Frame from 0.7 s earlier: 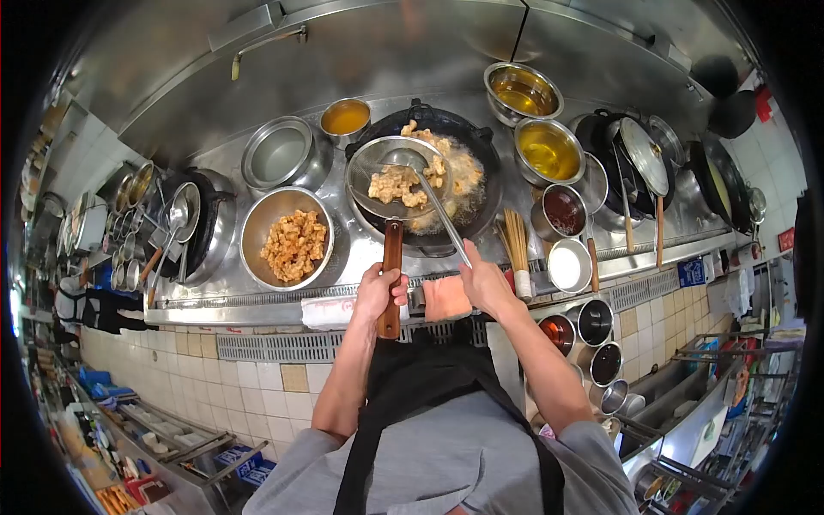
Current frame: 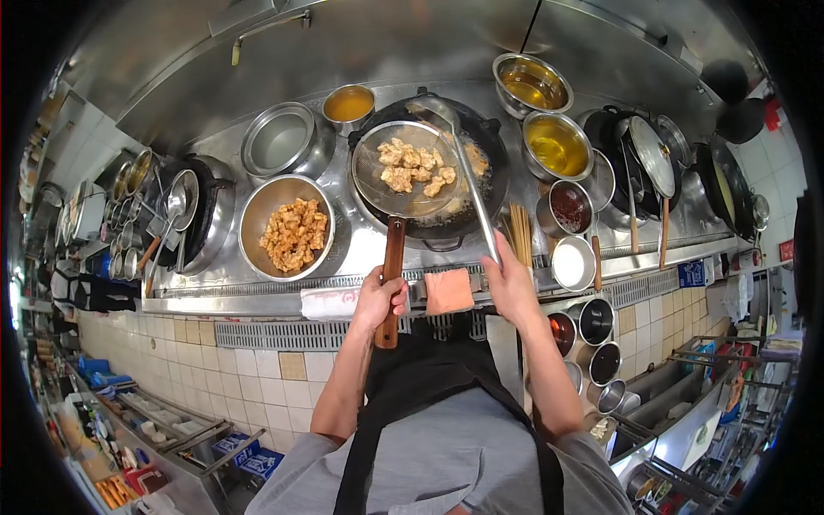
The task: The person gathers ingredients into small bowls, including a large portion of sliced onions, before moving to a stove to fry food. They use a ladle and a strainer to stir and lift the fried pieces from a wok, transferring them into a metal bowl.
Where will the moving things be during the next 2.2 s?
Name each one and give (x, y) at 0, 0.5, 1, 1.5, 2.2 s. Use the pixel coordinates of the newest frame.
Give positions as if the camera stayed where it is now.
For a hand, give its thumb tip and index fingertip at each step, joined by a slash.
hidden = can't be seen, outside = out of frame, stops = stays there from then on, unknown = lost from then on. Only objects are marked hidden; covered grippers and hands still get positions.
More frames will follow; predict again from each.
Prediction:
mesh strainer with wooden handle: (403, 179) (402, 171) (412, 187) (411, 185) (419, 186)
long metal ladle: (467, 170) (458, 192) (444, 204) (458, 196) (459, 196)
batch of fried meat pieces: (413, 166) (405, 158) (414, 168) (412, 179) (415, 183)
right hand: (486, 264)/(498, 231) (485, 264)/(492, 232) (484, 280)/(489, 251) (502, 286)/(506, 256) (482, 277)/(484, 257)

